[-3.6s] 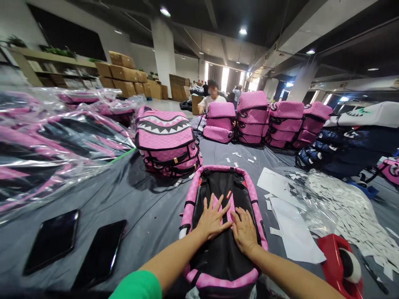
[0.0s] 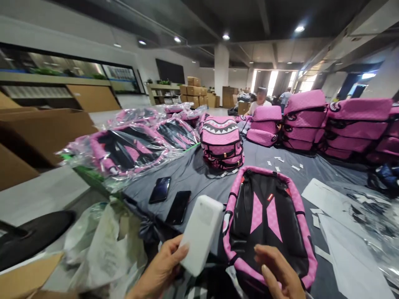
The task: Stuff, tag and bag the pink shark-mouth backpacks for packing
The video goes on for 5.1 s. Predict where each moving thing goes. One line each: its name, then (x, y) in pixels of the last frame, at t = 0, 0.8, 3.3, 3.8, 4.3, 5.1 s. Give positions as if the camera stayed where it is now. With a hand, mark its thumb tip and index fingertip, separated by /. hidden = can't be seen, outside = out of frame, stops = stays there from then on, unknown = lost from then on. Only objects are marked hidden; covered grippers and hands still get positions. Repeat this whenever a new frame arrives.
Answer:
pink and black backpack: (267, 220) (267, 220) (267, 220) (265, 223) (267, 234) (266, 220)
white power bank: (201, 234) (239, 236) (204, 200) stops
clear plastic bag: (368, 228) (368, 228) (368, 228) (368, 228) (368, 228) outside
left hand: (190, 243)/(198, 245) (223, 229)/(231, 230) (194, 199)/(194, 207) (262, 206)/(259, 194) (279, 216)/(277, 203) (276, 220)/(280, 207)
right hand: (262, 256)/(253, 240) (269, 205)/(237, 198) unknown

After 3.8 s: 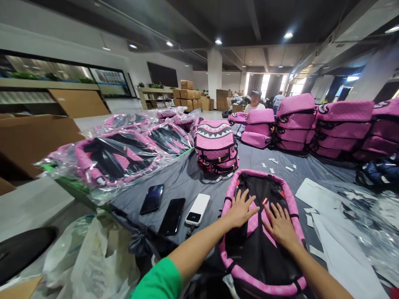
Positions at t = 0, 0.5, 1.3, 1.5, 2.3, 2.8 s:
pink and black backpack: (262, 228) (267, 238) (262, 224) stops
clear plastic bag: (365, 228) (365, 228) (389, 235) (382, 237) (327, 203) (281, 210)
left hand: (258, 211)/(255, 198) (275, 220)/(273, 206) (273, 224)/(276, 210) (274, 224)/(276, 210) (275, 216)/(274, 206) (247, 227)/(243, 235)
right hand: (265, 218)/(267, 205) (276, 227)/(272, 217) (347, 233)/(347, 236) (350, 235)/(351, 242) (286, 184)/(284, 191) (263, 201)/(265, 210)

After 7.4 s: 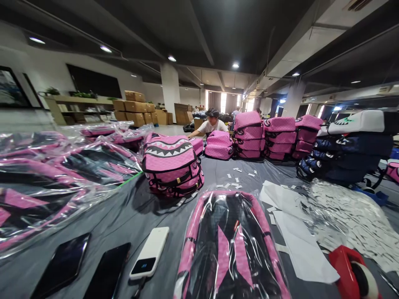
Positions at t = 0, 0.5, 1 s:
pink and black backpack: (229, 249) (227, 230) (225, 214)
clear plastic bag: (231, 249) (225, 246) (220, 244)

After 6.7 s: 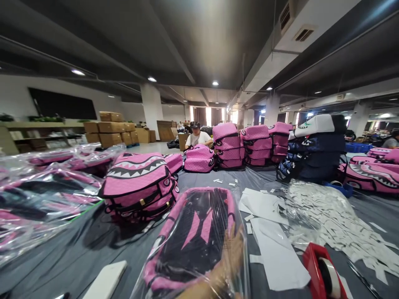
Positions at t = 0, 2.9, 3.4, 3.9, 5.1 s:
clear plastic bag: (196, 245) hidden (192, 276) (190, 260) (192, 254)

